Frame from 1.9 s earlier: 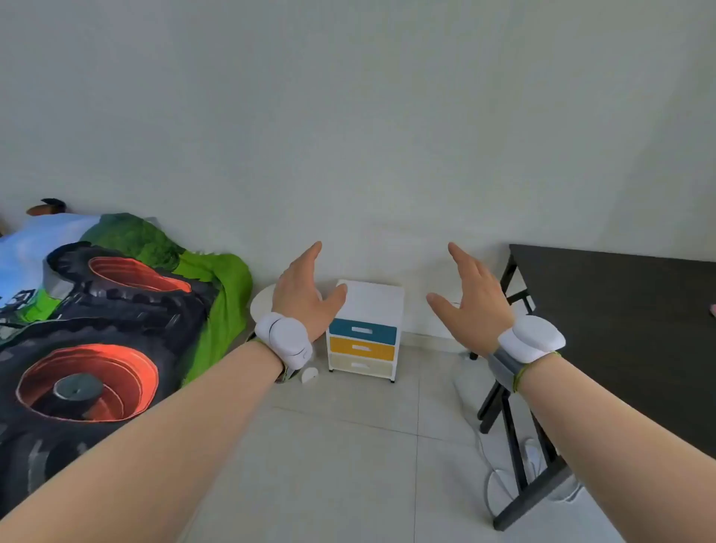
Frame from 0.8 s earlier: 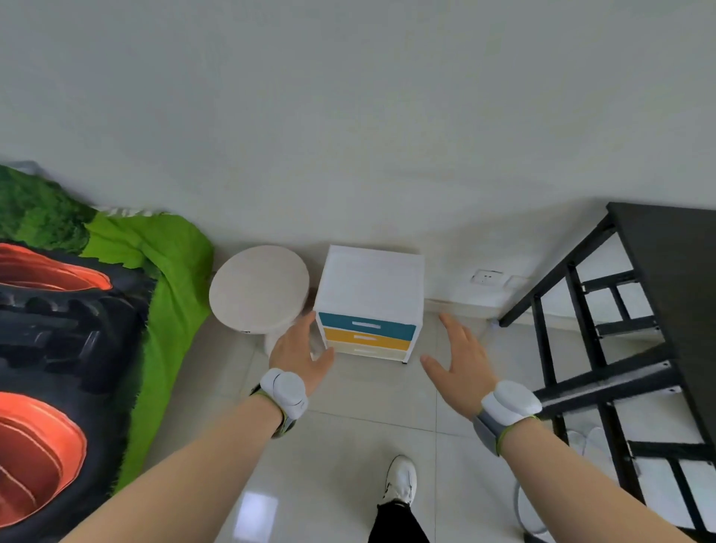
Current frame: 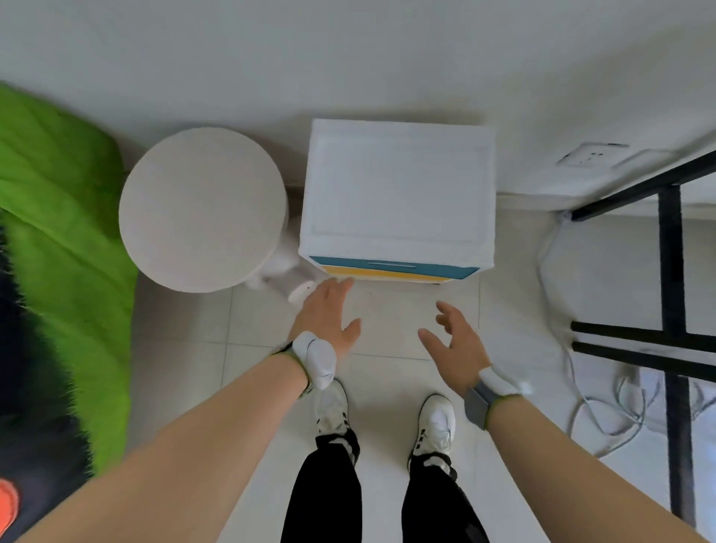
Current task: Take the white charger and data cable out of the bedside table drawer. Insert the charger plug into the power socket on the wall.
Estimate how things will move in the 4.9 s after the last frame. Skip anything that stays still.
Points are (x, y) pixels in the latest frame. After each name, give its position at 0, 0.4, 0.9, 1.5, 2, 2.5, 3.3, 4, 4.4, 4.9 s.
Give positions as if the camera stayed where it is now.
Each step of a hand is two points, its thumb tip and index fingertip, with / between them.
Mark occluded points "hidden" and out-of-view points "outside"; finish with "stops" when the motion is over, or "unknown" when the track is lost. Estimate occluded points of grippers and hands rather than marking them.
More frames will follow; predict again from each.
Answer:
teal-fronted plastic drawer: (394, 266) (394, 266) (392, 266) (390, 324) (394, 343) stops
large white folding-prong charger: hidden hidden hidden hidden (400, 295) (403, 296) (407, 297) (441, 320) (522, 154) hidden
long white data cable: hidden hidden hidden (376, 298) (376, 298) (355, 295) (364, 292) (362, 348) hidden hidden
left hand: (359, 316)/(348, 275) (356, 294)/(353, 246) (351, 299)/(354, 248) (343, 294)/(353, 248) (339, 301)/(348, 278) (350, 311)/(347, 292) (357, 293)/(362, 298) (369, 273)/(375, 296) (371, 256)/(371, 315) unknown
right hand: (420, 328)/(437, 299) (394, 265)/(406, 271) (398, 254)/(403, 265) (394, 318)/(399, 321) (392, 357)/(386, 366) (392, 314)/(401, 283) (393, 305)/(405, 291) (423, 299)/(424, 301) (587, 65)/(439, 130) unknown

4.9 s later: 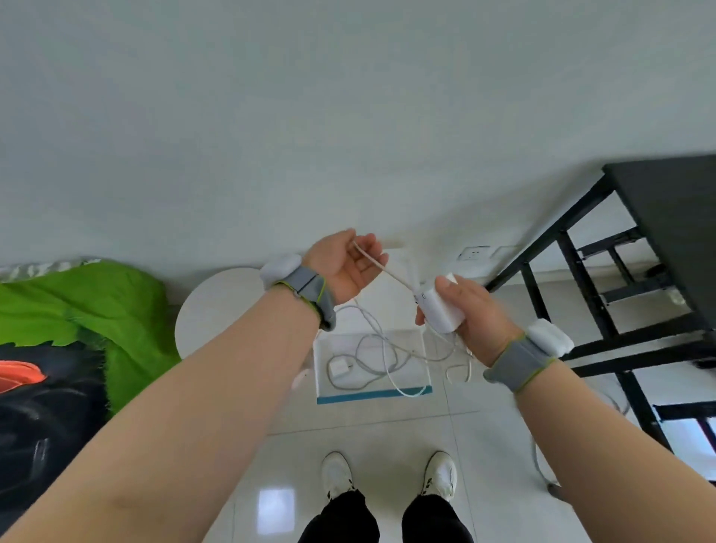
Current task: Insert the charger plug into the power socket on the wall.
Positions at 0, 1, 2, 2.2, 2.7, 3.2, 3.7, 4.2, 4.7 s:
large white folding-prong charger: (441, 306) (712, 209) (616, 171) (623, 162) (655, 161) (617, 197) (614, 191) (639, 160) (626, 159)
long white data cable: (380, 319) (660, 282) (562, 225) (602, 219) (646, 212) (634, 209) (614, 220) (644, 203) (657, 206)
left hand: (354, 230)/(371, 236) (655, 211)/(677, 232) (534, 221)/(501, 189) (567, 257)/(553, 263) (603, 233)/(596, 253) (531, 181)/(553, 182) (516, 181)/(515, 186) (573, 174)/(584, 189) (603, 170)/(606, 193)
right hand: (434, 276)/(423, 297) outside/(668, 193) (635, 150)/(604, 168) (649, 141)/(608, 161) (676, 143)/(631, 162) (621, 178)/(583, 199) (602, 173)/(594, 193) (642, 134)/(614, 162) (640, 146)/(603, 162)

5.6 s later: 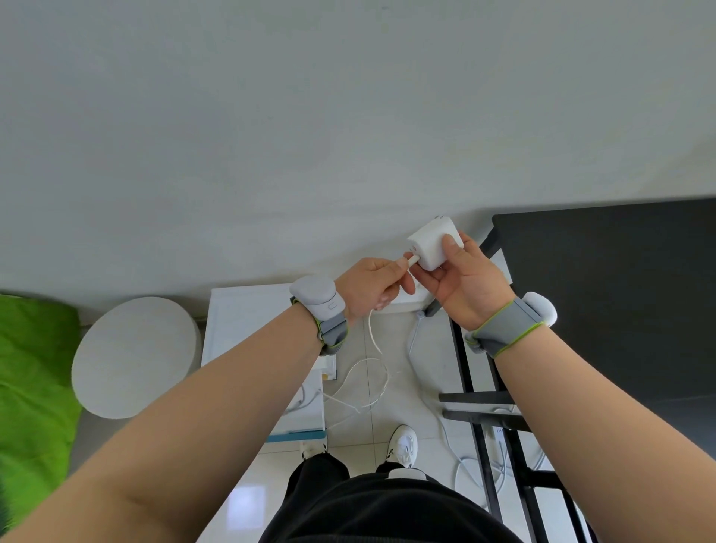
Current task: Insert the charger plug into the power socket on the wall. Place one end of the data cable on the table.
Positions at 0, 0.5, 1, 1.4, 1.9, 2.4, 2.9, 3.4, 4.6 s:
large white folding-prong charger: (435, 242) (415, 261) (403, 267) (404, 259) (485, 225) (417, 294) (406, 298) (400, 294) (400, 288)
long white data cable: (375, 358) (371, 356) (367, 352) (374, 351) (372, 340) (367, 332) (373, 346) (381, 356) (372, 356)
left hand: (404, 259)/(409, 292) (387, 259)/(395, 268) (380, 267)/(392, 277) (383, 262)/(394, 272) (373, 317)/(364, 331) (353, 297)/(358, 301) (360, 304)/(366, 300) (363, 316)/(368, 310) (361, 331)/(363, 321)
right hand: (444, 236)/(432, 226) (408, 265)/(434, 221) (395, 282)/(407, 240) (404, 270)/(423, 233) (473, 222)/(479, 216) (410, 298)/(413, 297) (400, 300)/(404, 306) (393, 296)/(399, 303) (369, 350)/(370, 345)

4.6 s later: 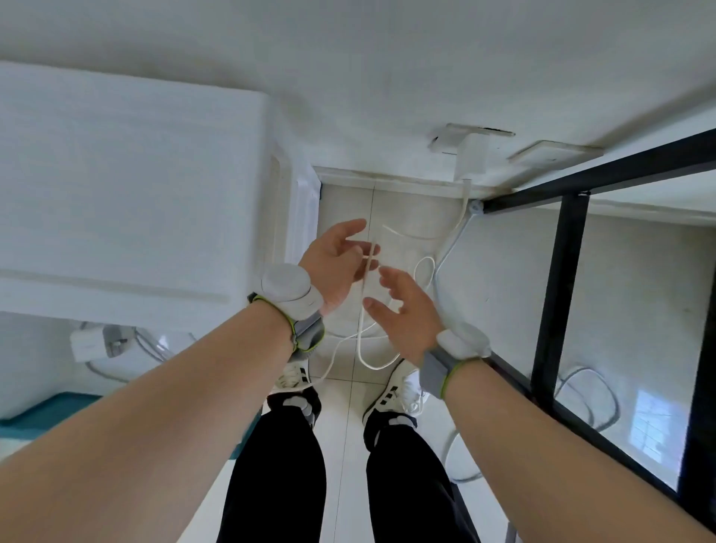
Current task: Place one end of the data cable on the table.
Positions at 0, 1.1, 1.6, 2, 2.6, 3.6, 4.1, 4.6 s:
long white data cable: (369, 302) (305, 353) (285, 390) (225, 502) outside hidden hidden hidden
left hand: (351, 253)/(363, 226) (189, 389)/(201, 366) (161, 407)/(180, 430) outside unknown
right hand: (363, 300)/(370, 281) (240, 411)/(258, 381) (277, 455)/(263, 444) (276, 436)/(308, 459) unknown

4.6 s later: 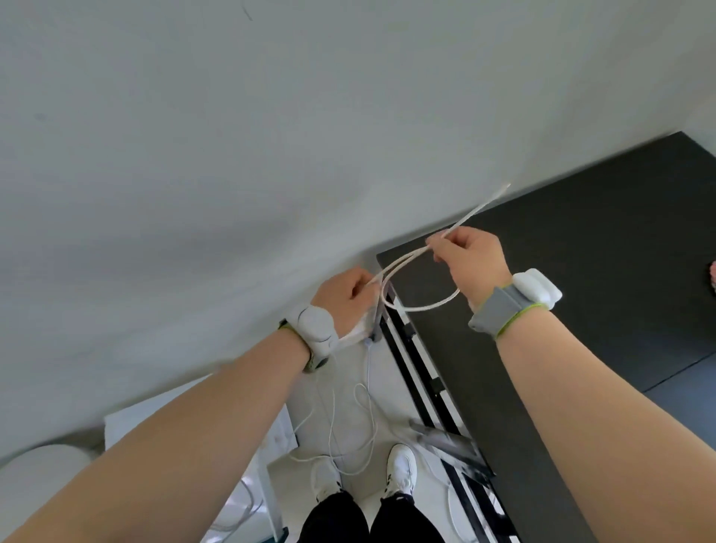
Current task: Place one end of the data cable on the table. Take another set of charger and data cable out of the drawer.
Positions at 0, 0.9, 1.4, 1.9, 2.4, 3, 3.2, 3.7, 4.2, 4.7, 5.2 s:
long white data cable: (389, 297) (541, 218) (502, 306) (354, 381) stops
small white charger: (178, 538) (178, 538) (178, 538) (178, 538) (178, 538) (178, 538) (178, 538) (178, 538) (181, 535) (184, 531) outside
gray data cable: (241, 507) (241, 507) (241, 507) (241, 507) (241, 507) (241, 507) (241, 507) (241, 507) (241, 507) (234, 504) (216, 534)
left hand: (373, 284)/(370, 294) (461, 206)/(466, 199) (434, 297)/(452, 262) (425, 308)/(442, 272) (411, 317)/(416, 284) outside/(117, 512) outside outside outside/(180, 518) (188, 540)/(179, 520) outside/(165, 542)
right hand: (437, 239)/(434, 249) (519, 296)/(508, 276) (539, 337)/(524, 335) (525, 311)/(518, 299) (457, 320)/(458, 285) (202, 533)/(199, 481) outside/(182, 536) outside/(226, 532) (231, 525)/(232, 508) (226, 524)/(230, 518) outside

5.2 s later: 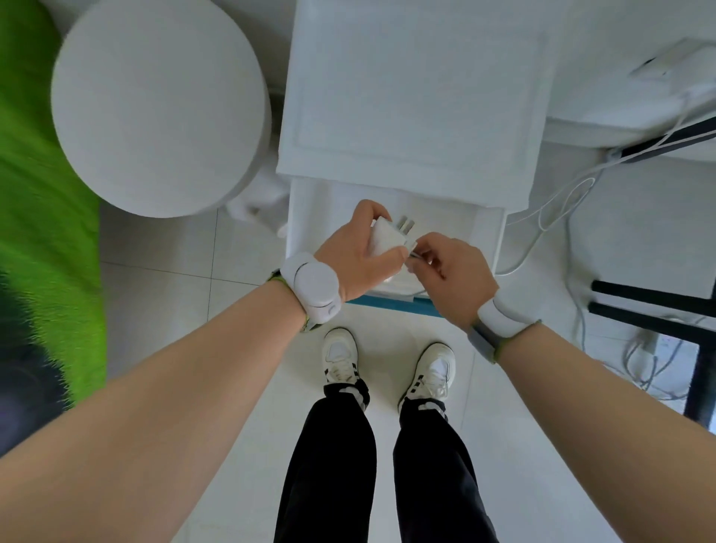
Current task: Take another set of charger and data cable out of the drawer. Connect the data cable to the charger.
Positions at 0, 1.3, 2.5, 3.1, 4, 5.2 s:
teal-fronted plastic drawer: (392, 299) (406, 226) (384, 222) stops
small white charger: (388, 238) (343, 198) (257, 355) hidden hidden hidden
gray data cable: (417, 257) (331, 148) (420, 191) (438, 418) hidden outside
left hand: (406, 248)/(390, 219) (337, 213)/(331, 165) (367, 335)/(338, 244) unknown
right hand: (409, 253)/(406, 248) (400, 290)/(414, 238) (402, 168)/(378, 201) unknown

